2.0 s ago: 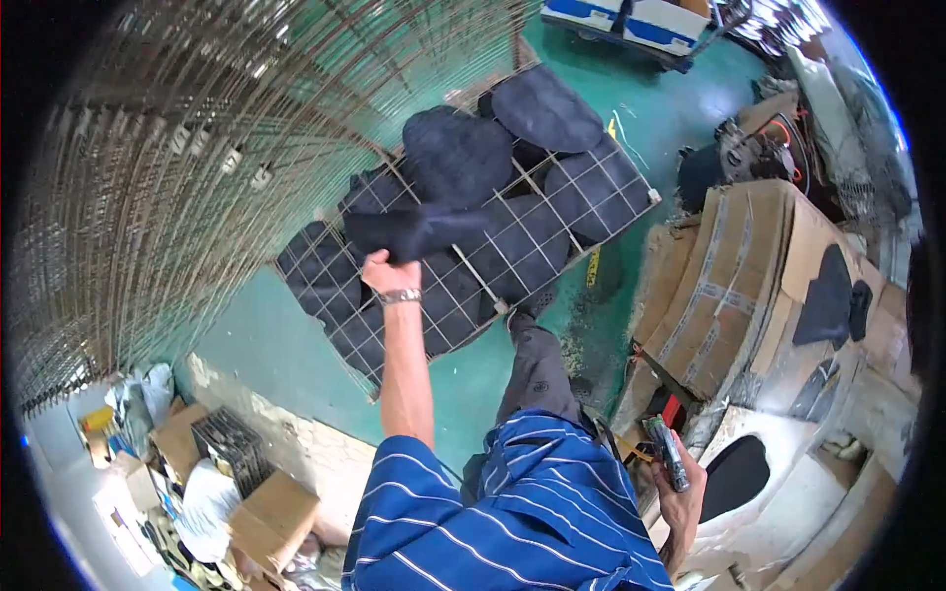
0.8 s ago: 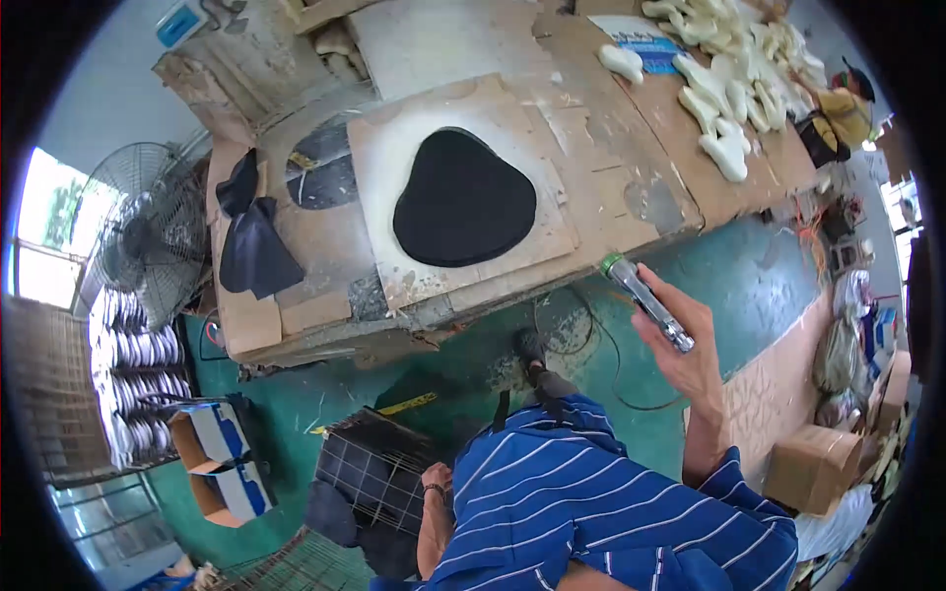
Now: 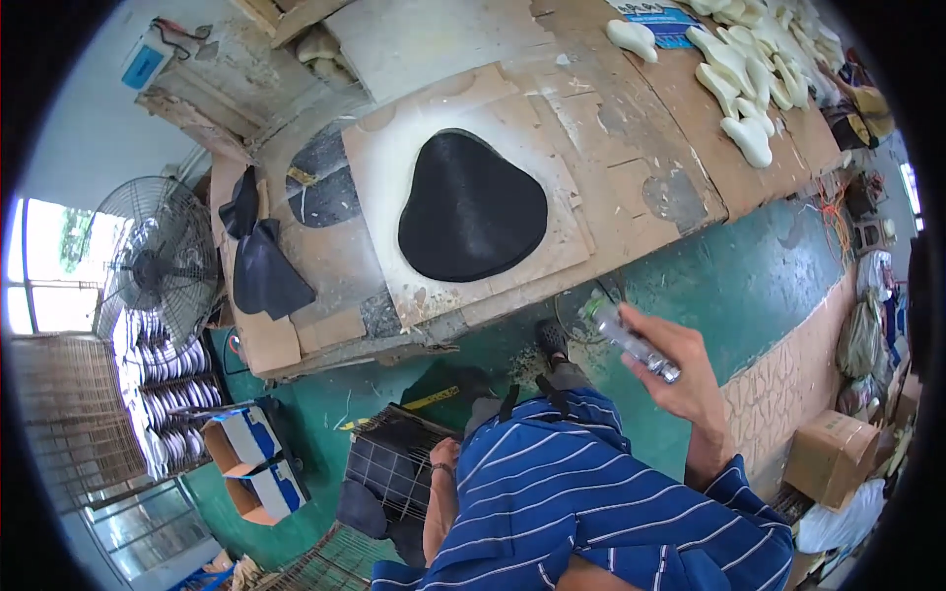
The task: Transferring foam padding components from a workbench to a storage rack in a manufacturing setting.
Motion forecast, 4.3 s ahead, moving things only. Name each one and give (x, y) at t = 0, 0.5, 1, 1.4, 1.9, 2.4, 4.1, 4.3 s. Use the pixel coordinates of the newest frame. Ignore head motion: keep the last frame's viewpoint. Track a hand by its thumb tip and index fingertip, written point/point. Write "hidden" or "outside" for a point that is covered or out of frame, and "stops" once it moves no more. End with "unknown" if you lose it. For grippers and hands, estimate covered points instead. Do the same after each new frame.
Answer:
metal spray gun: (628, 338) (579, 333) (631, 316) (617, 347) (643, 348) (664, 359) (634, 322) (615, 319)
black saddle cover piece: (470, 210) (470, 210) (470, 210) (470, 210) (470, 210) (470, 210) (374, 155) (335, 288)
left hand: (452, 436)/(453, 431) (441, 406)/(442, 401) (443, 423)/(445, 417) (444, 403)/(445, 397) (441, 374)/(440, 366) (432, 271)/(420, 259) (303, 245)/(298, 190) (330, 391)/(310, 351)
right hand: (630, 369)/(620, 316) (582, 357)/(572, 301) (630, 337)/(628, 287) (619, 372)/(610, 312) (644, 378)/(632, 313) (671, 385)/(664, 315) (638, 342)/(621, 295) (625, 337)/(599, 303)

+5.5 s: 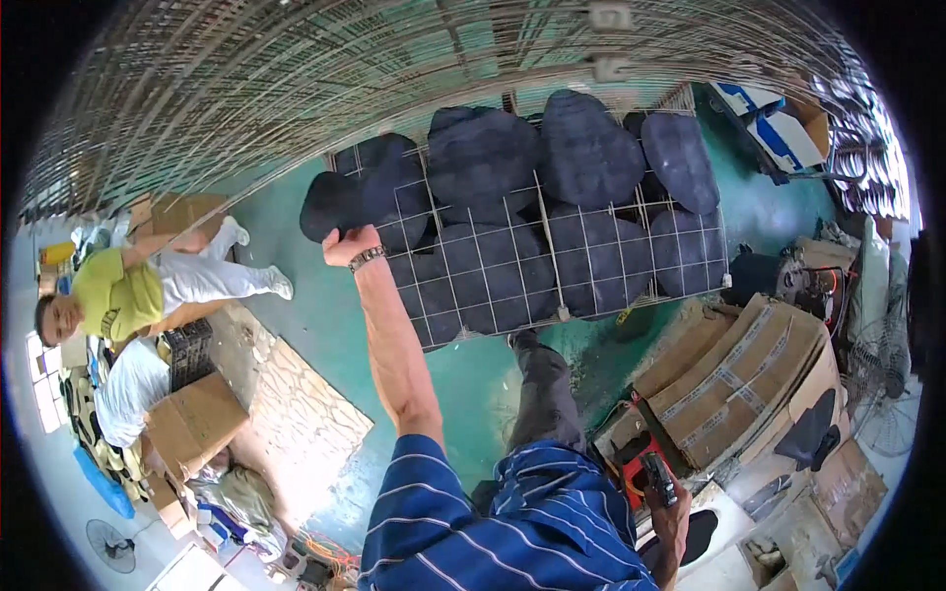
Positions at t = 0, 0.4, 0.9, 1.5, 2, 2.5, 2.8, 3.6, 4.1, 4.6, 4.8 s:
metal spray gun: (658, 479) (650, 474) (646, 555) outside outside outside outside outside outside outside outside
black saddle cover piece: (352, 204) (365, 195) (375, 169) stops
black saddle cover piece: (695, 535) (695, 535) (695, 535) (695, 535) (695, 535) (695, 535) (695, 535) (695, 535) (695, 535) (687, 535) (679, 557)
left hand: (328, 229)/(326, 210) (404, 227)/(389, 240) (581, 368)/(586, 351) (599, 359)/(601, 366) (615, 389)/(614, 379) (634, 388)/(631, 382) (670, 392)/(670, 382) (670, 416)/(672, 411) (697, 487)/(705, 485) (710, 487)/(713, 486) (702, 527)/(702, 528)
right hand: (649, 491)/(661, 462) (637, 483)/(648, 461) (634, 560)/(656, 550) outside outside outside outside outside outside outside outside

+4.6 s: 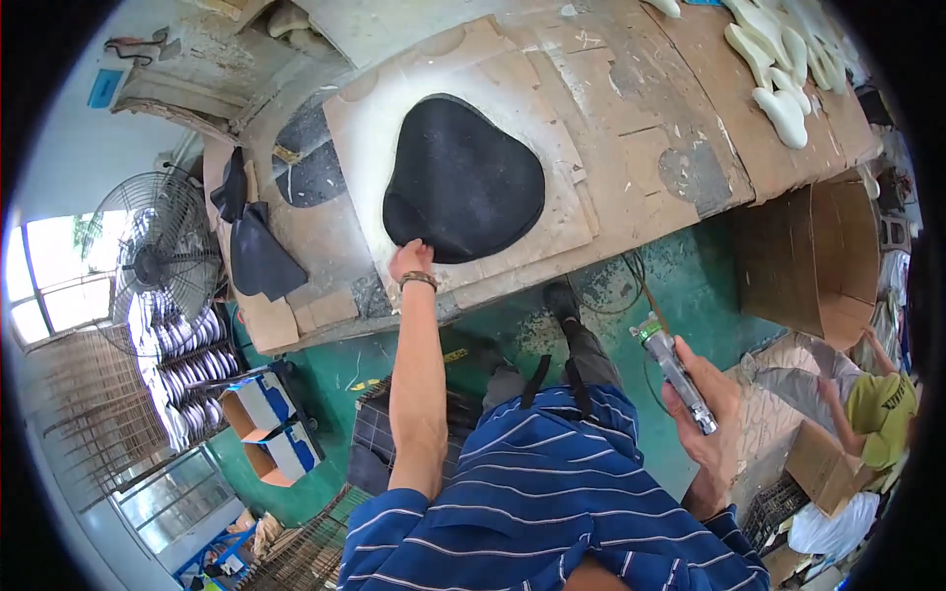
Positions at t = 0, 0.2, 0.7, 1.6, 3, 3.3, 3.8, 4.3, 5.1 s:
metal spray gun: (677, 377) (674, 365) (662, 357) (471, 514) (623, 416) (659, 400) (615, 397) (554, 338) (515, 247)
black saddle cover piece: (463, 183) (483, 165) (280, 298) (512, 590) hidden hidden hidden hidden hidden
left hand: (415, 240)/(411, 239) (432, 193)/(435, 180) (284, 334)/(248, 301) (539, 584)/(532, 587) (475, 375)/(466, 360) (484, 282)/(489, 267) (486, 286)/(490, 283) (487, 283)/(491, 278) (462, 226)/(456, 214)
right hand: (664, 400)/(675, 343) (664, 384)/(673, 330) (662, 378)/(647, 332) (484, 521)/(464, 507) (624, 436)/(613, 393) (654, 419)/(653, 366) (619, 419)/(613, 364) (557, 360)/(553, 314) (533, 265)/(522, 236)

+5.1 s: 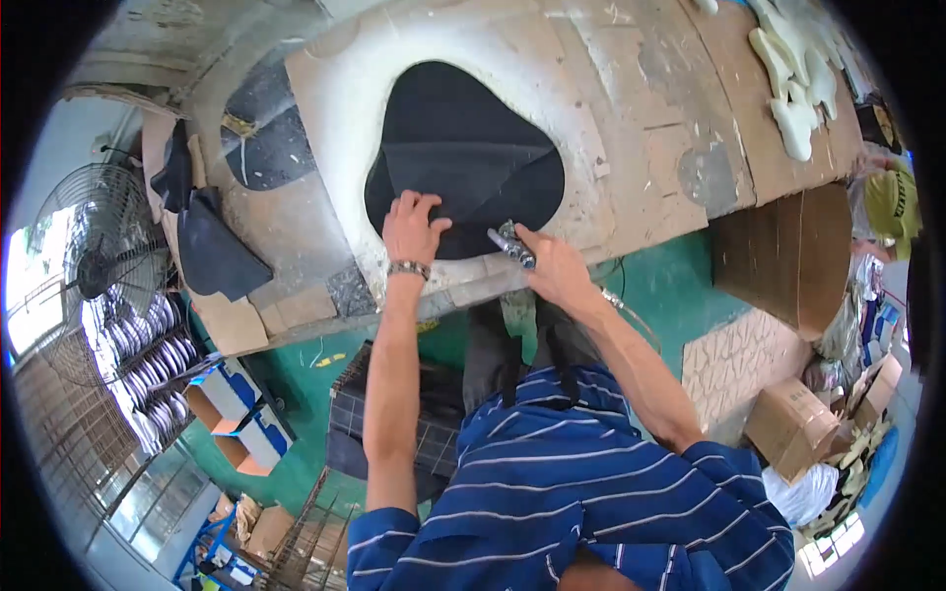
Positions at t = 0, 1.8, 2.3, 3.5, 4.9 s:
metal spray gun: (513, 245) (510, 248) (518, 248) (636, 478) (655, 421)
left hand: (444, 218)/(437, 203) (402, 149)/(406, 146) (448, 193)/(415, 160) (422, 269)/(400, 246) (433, 377)/(436, 372)
right hand: (535, 268)/(522, 232) (535, 266)/(519, 228) (541, 269)/(529, 228) (637, 488)/(643, 452) (643, 432)/(667, 395)

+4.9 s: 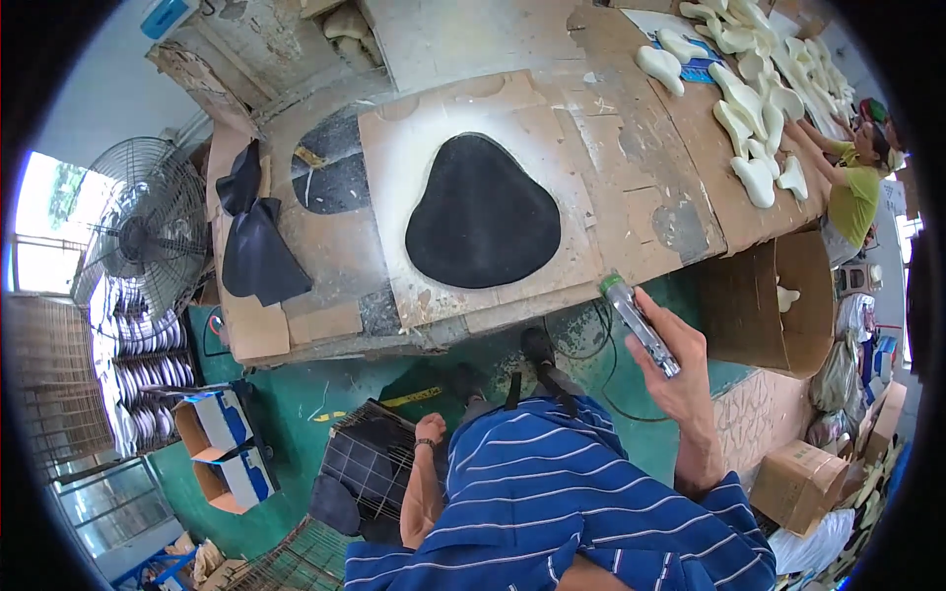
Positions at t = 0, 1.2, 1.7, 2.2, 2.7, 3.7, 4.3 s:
metal spray gun: (639, 325) (660, 390) (650, 401) (671, 401) (561, 343) (531, 246) (504, 265)
black saddle cover piece: (482, 216) (482, 216) (482, 216) (482, 216) (484, 218) (314, 198) (436, 493)
left hand: (439, 415)/(442, 412) (438, 390)/(440, 385) (433, 280)/(423, 271) (431, 271)/(424, 261) (417, 233)/(419, 230) (250, 277)/(239, 228) (440, 529)/(421, 521)
right hand: (633, 346)/(639, 291) (668, 411)/(659, 354) (656, 415)/(652, 363) (664, 428)/(677, 364) (573, 364)/(562, 323) (531, 262)/(536, 266) (506, 279)/(511, 278)

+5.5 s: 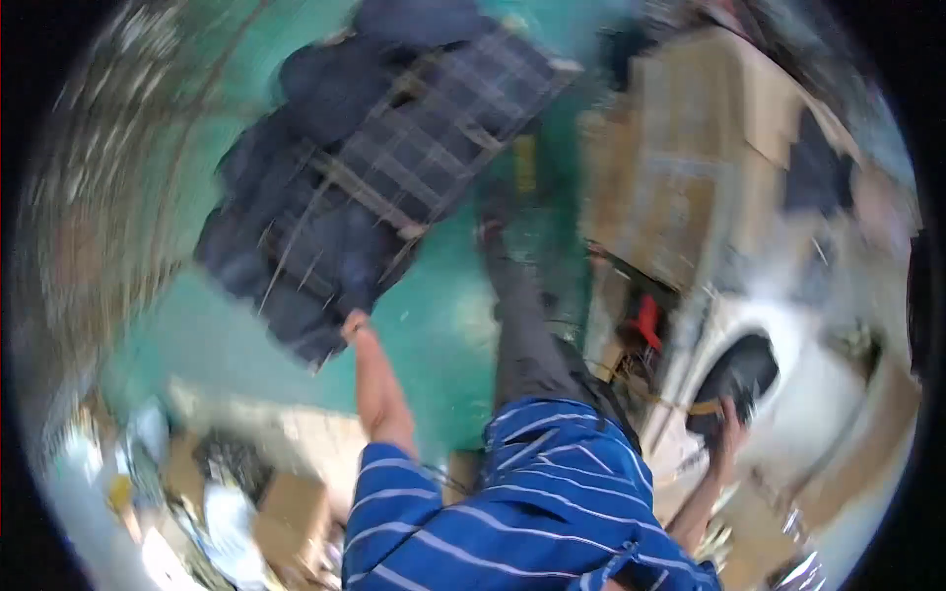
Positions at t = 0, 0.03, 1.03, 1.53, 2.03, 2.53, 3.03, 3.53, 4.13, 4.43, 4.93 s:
metal spray gun: (736, 402) (739, 400) (677, 459) (680, 457) (669, 475) (667, 499) (654, 497) (660, 498) (682, 524) (692, 541) (700, 543)
black saddle cover piece: (739, 377) (739, 377) (739, 367) (747, 377) (733, 368) (725, 353) (717, 350) (721, 355) (728, 361) stops
left hand: (352, 331)/(349, 336) (356, 338)/(348, 342) (726, 325)/(730, 314) (750, 345)/(748, 342) (769, 346)/(769, 329) (766, 343)/(770, 321) (772, 347)/(770, 329) (783, 351)/(772, 323) (700, 355)/(730, 330) (704, 358)/(730, 330) (691, 292)/(695, 276)
right hand: (727, 398)/(730, 392) (726, 405)/(731, 398) (673, 459)/(683, 455) (676, 456)/(687, 456) (665, 474)/(677, 472) (662, 496)/(679, 493) (647, 497)/(662, 495) (656, 495)/(670, 494) (674, 521)/(695, 519) (683, 539)/(706, 535) (689, 540)/(716, 536)

